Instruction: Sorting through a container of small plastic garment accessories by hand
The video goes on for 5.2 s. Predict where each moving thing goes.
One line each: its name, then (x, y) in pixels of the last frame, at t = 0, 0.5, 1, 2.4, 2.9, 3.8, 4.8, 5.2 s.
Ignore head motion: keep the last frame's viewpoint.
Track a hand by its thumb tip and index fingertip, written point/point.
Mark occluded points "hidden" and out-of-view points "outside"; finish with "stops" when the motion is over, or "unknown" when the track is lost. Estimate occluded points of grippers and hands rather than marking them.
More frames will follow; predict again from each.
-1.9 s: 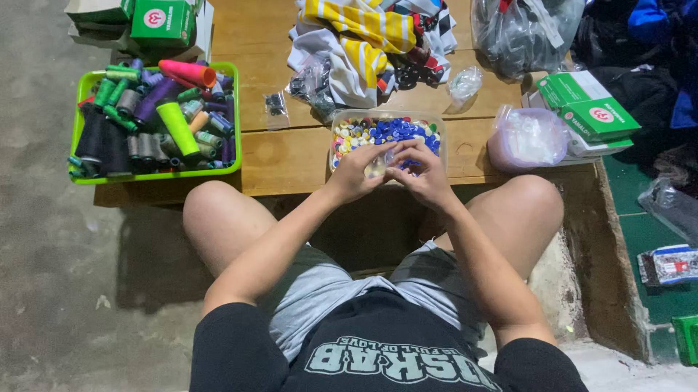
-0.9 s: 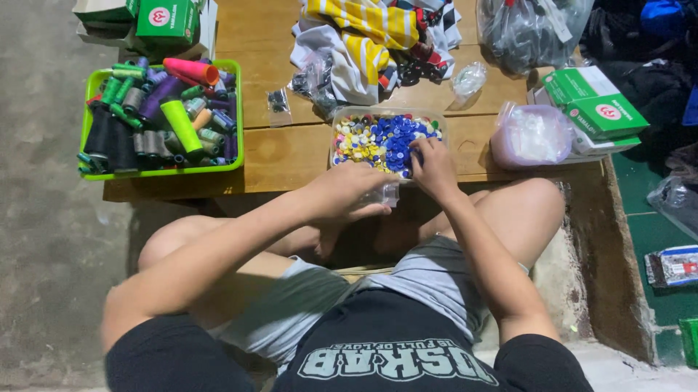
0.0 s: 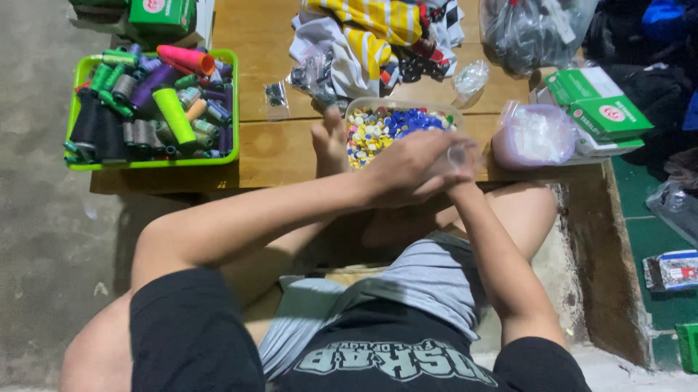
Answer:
clear tub of colorful buttons: (401, 131) (402, 131) (401, 134) (401, 135) (389, 122) (389, 122) (389, 122) (391, 129)
small clear zip bag: (454, 160) (408, 130) (391, 127) (413, 118) (338, 82) (344, 108) (298, 67) (362, 83)
small packet of black fasteners: (276, 98) (276, 98) (276, 98) (276, 98) hidden hidden (370, 57) hidden
left hand: (466, 178)/(470, 144) (420, 138)/(417, 115) (410, 135)/(405, 118) (435, 115)/(425, 100) (360, 86)/(354, 63) (369, 114)/(360, 90) (315, 68)/(309, 57) (379, 95)/(377, 76)
right hand: (425, 152)/(431, 156) (415, 155)/(431, 166) (410, 161)/(432, 168) (411, 161)/(431, 168) (356, 130)/(357, 119) (327, 115)/(331, 114) (384, 45)/(376, 50) (430, 129)/(447, 105)

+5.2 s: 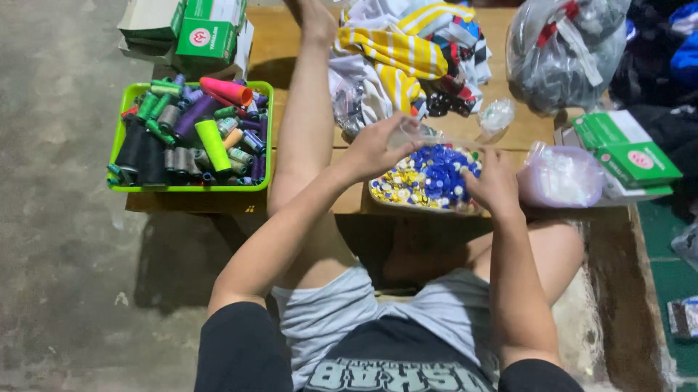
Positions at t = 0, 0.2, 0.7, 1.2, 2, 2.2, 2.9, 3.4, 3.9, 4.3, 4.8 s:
clear tub of colorful buttons: (428, 175) (430, 175) (430, 175) (432, 181) (429, 177) (440, 170) (431, 171) (428, 165) (432, 163) (427, 168) (406, 177)
small clear zip bag: (405, 134) (408, 148) (414, 150) (413, 130) (390, 138) (379, 141) (383, 146) (400, 155) (402, 153) (392, 147) (382, 154)
left hand: (421, 146)/(420, 127) (419, 162)/(420, 144) (429, 159)/(428, 142) (424, 143)/(426, 117) (410, 149)/(415, 132) (403, 145)/(401, 134) (407, 153)/(404, 134) (418, 167)/(415, 152) (420, 162)/(415, 148) (411, 151)/(401, 144) (400, 150)/(394, 148)
right hand: (463, 173)/(480, 149) (477, 182)/(487, 159) (481, 183)/(481, 160) (454, 153)/(424, 130) (423, 185)/(429, 182) (416, 195)/(399, 179) (441, 173)/(439, 153) (420, 200)/(423, 189) (406, 194)/(406, 191) (411, 205)/(404, 203) (393, 216)/(384, 213)

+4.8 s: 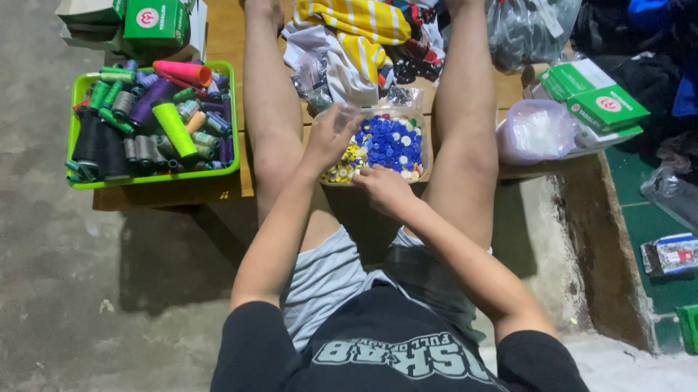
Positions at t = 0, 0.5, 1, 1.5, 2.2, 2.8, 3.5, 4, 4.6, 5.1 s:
small clear zip bag: (347, 119) (322, 121) (340, 113) (344, 135) (345, 148) (342, 148) (342, 149) (351, 138) stops
left hand: (363, 112)/(358, 112) (344, 119)/(337, 113) (363, 117)/(357, 110) (361, 140)/(359, 130) (360, 155)/(356, 138) (353, 158)/(350, 138) (357, 159)/(347, 140) (366, 146)/(364, 128) (364, 149)/(353, 127) (366, 152)/(359, 126)
right hand: (366, 186)/(358, 183) (365, 187)/(359, 186) (373, 185)/(361, 188) (362, 185)/(362, 186) (368, 187)/(369, 187) (367, 186)/(372, 184) (369, 190)/(373, 186) (371, 192)/(373, 189) (377, 136)/(377, 122) (384, 133)/(382, 126)

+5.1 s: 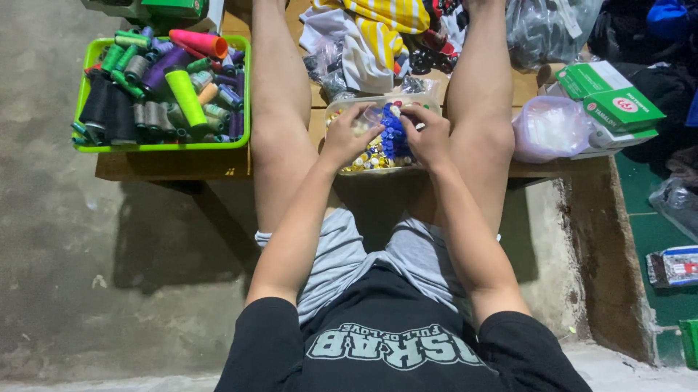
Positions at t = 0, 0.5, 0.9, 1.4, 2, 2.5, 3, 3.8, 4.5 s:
small clear zip bag: (368, 119) (372, 118) (375, 122) (371, 121) (376, 126) (377, 129) stops
left hand: (381, 133)/(376, 106) (387, 130)/(382, 103) (388, 134)/(385, 109) (381, 131)/(379, 110) (390, 139)/(381, 116) (388, 141)/(384, 117) (388, 145)/(388, 121) (392, 148)/(389, 127) (392, 142)/(389, 119)
right hand: (400, 117)/(398, 109) (402, 116)/(403, 107) (404, 112)/(407, 103) (403, 117)/(401, 109) (402, 121)/(404, 118) (401, 118)/(409, 105) (398, 121)/(394, 115) (410, 134)/(425, 119) (397, 143)/(398, 134)

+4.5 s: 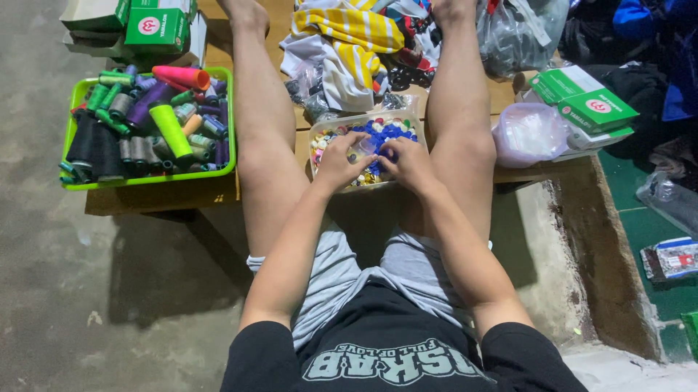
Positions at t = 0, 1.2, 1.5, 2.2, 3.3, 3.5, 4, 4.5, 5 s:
right hand: (380, 159)/(381, 150) (380, 137)/(383, 130) (372, 145)/(375, 140) (377, 143)/(376, 135) (388, 154)/(387, 147) (386, 148)/(385, 144) (392, 134)/(392, 131) (382, 139)/(384, 135) (389, 138)/(388, 131)

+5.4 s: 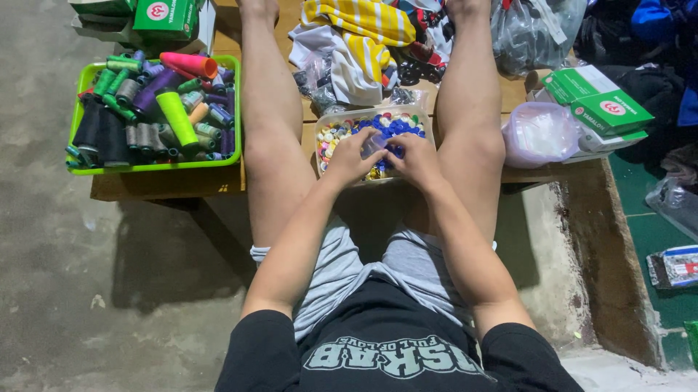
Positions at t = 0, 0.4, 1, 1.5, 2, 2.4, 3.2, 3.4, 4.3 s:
right hand: (386, 153)/(386, 143) (390, 149)/(387, 139) (394, 136)/(392, 130) (384, 140)/(383, 136) (392, 137)/(390, 130) (386, 153)/(385, 143) (389, 145)/(386, 137) (391, 143)/(386, 136) (394, 136)/(393, 131)

